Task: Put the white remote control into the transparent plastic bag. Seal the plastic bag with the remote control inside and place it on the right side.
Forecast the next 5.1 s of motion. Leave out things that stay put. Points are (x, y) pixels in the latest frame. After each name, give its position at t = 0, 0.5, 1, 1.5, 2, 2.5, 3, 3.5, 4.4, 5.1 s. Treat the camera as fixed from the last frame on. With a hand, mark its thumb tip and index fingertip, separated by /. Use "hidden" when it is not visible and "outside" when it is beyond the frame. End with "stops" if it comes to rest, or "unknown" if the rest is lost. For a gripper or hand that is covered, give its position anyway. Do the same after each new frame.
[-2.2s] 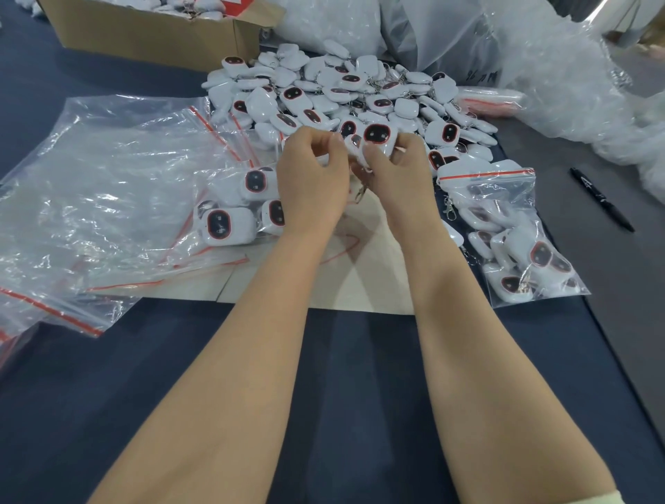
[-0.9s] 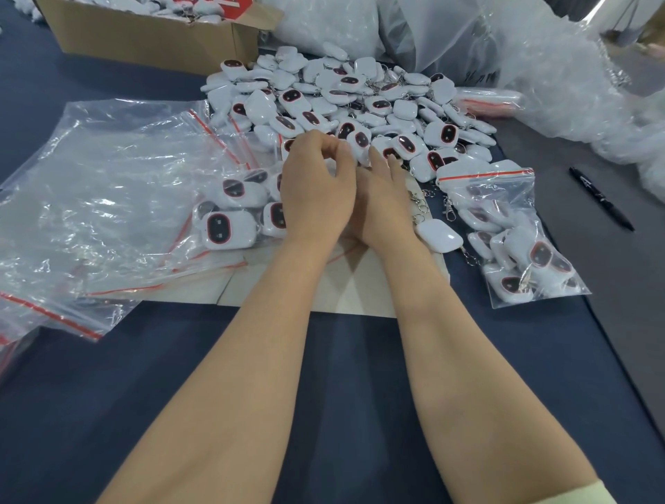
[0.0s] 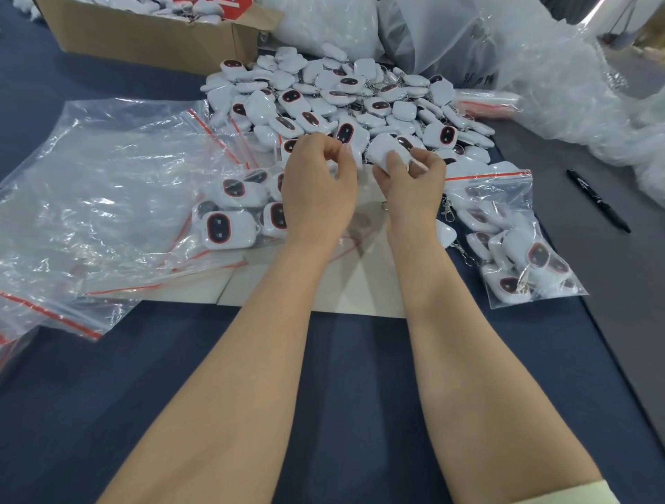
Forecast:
white remote control: (388, 152) (387, 143) (382, 152) (374, 158) (379, 151) hidden hidden hidden hidden hidden
clear zip bag of remotes: (251, 209) (252, 209) (253, 208) (253, 208) (252, 208) (249, 207) (252, 204) (243, 200) (376, 197) (361, 186)
left hand: (341, 146)/(342, 153) (341, 144)/(341, 154) (343, 146)/(344, 155) (343, 147)/(345, 155) (342, 147)/(344, 155) (326, 128)/(331, 138) (339, 118)/(342, 128) (310, 93)/(316, 105) (398, 179)/(385, 185) (344, 125)/(340, 153)
right hand: (392, 155)/(409, 149) (400, 131)/(370, 146) (364, 149)/(368, 148) (374, 150)/(364, 153) (369, 161)/(361, 151) (338, 153)/(363, 160) (337, 174)/(314, 171) (310, 197)/(307, 182) (423, 114)/(405, 120) (389, 115)/(363, 141)

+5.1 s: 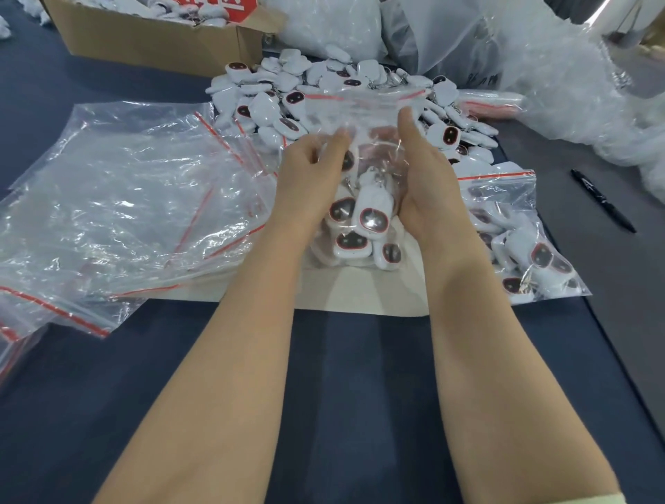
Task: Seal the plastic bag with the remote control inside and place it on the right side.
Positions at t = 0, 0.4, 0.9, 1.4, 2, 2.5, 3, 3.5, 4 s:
clear zip bag of remotes: (364, 187) (361, 208) (360, 210) (361, 208) (358, 208) stops
left hand: (347, 126)/(343, 154) (335, 126)/(343, 145) (329, 136)/(332, 142) (318, 134)/(313, 115) (321, 140)/(326, 142) (318, 141)/(329, 146) (306, 138)/(324, 145) (318, 134)/(327, 141) (320, 136)/(327, 143)
right hand: (392, 116)/(366, 142) (381, 130)/(369, 148) (397, 128)/(378, 149) (382, 130)/(381, 145) (384, 132)/(374, 146) (384, 138)/(375, 148) (389, 138)/(375, 147) (389, 137)/(374, 143) (366, 139)/(363, 149)

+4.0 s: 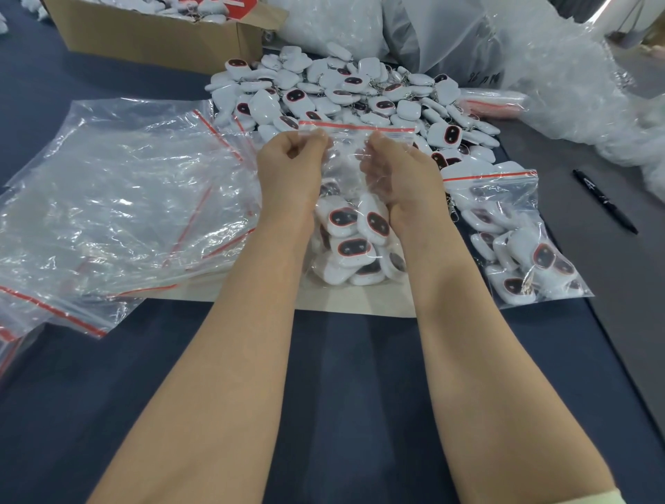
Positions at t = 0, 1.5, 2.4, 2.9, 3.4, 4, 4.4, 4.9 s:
left hand: (321, 134)/(328, 141) (334, 147)/(335, 145) (347, 144)/(344, 150) (344, 147)/(336, 158) (346, 143)/(348, 147) (317, 147)/(315, 153) (298, 141)/(324, 146) (290, 114)/(313, 123)
right hand: (367, 138)/(364, 148) (354, 143)/(351, 158) (348, 145)/(344, 157) (347, 139)/(341, 155) (360, 135)/(352, 148) (383, 138)/(376, 148) (396, 136)/(384, 150) (330, 189)/(343, 171)

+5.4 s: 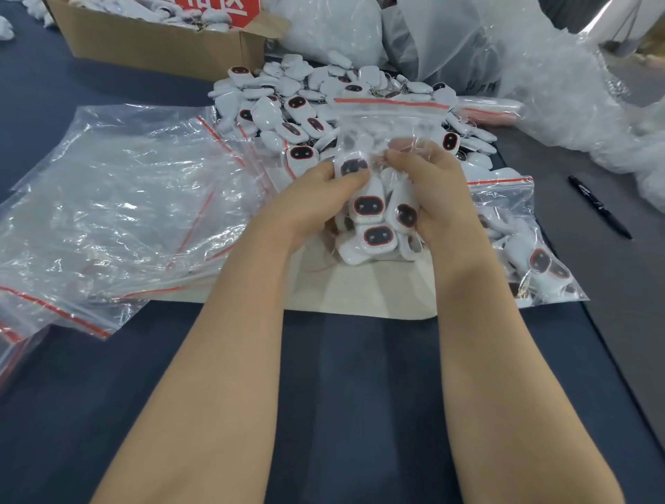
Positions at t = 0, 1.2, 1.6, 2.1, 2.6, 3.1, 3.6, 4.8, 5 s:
clear zip bag of remotes: (380, 187) (358, 183) (378, 182) (344, 172) (347, 174) (337, 166) (338, 180) (350, 178) (353, 179)
left hand: (368, 173)/(364, 179) (332, 152)/(335, 163) (374, 195)/(366, 164) (333, 161)/(314, 151) (349, 154)/(346, 157) (344, 171)/(346, 162) (340, 151)/(339, 159) (367, 185)/(370, 177) (370, 184)/(373, 178)
right hand: (384, 161)/(386, 151) (366, 197)/(356, 160) (376, 163)/(370, 168) (359, 178)/(349, 177) (357, 173)/(361, 166) (353, 172)/(359, 163) (351, 171)/(355, 173) (375, 140)/(379, 170) (381, 140)/(386, 174)

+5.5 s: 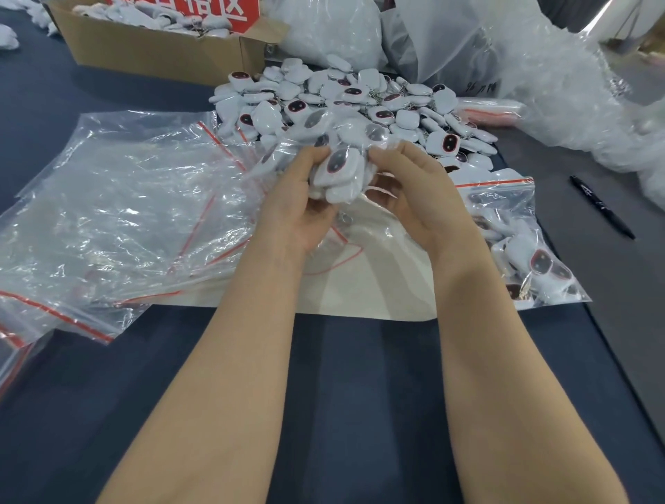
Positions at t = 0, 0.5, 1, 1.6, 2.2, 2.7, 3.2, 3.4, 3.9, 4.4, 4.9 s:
clear zip bag of remotes: (335, 158) (338, 161) (332, 154) (329, 157) (381, 151) (431, 199) (474, 241) stops
empty clear zip bag: (359, 224) (359, 224) (359, 224) (359, 224) (359, 224) (359, 224) (356, 224) (328, 237) (352, 107) (379, 128) (322, 143)
left hand: (336, 155)/(347, 153) (344, 157)/(350, 151) (333, 147)/(344, 144) (328, 146)/(338, 146) (381, 141)/(359, 109) unknown
right hand: (365, 159)/(377, 162) (382, 136)/(382, 163) (368, 149)/(364, 152) (358, 170)/(356, 153) (432, 97)/(430, 102) (385, 99)/(371, 90) (362, 172)/(348, 165) (310, 202)/(318, 204) (353, 122)/(357, 131) (399, 113)/(386, 104) (402, 158)/(394, 163)

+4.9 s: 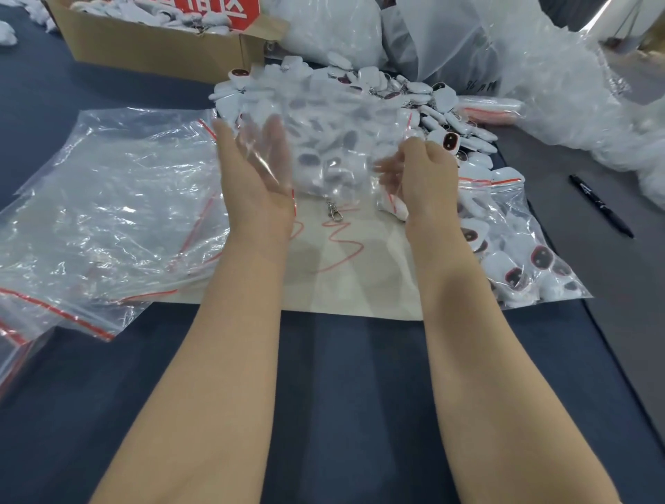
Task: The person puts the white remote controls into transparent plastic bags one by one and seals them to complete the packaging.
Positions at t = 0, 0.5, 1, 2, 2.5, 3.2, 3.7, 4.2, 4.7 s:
empty clear zip bag: (324, 140) (276, 93) (299, 85) (411, 130) (382, 158) (344, 194) (240, 247) (213, 248) (212, 248)
left hand: (226, 118)/(261, 121) (346, 120)/(361, 130) (334, 115)/(353, 118) (441, 188)/(446, 191) unknown
right hand: (403, 156)/(395, 161) (384, 104)/(333, 105) (350, 148)/(325, 112) unknown

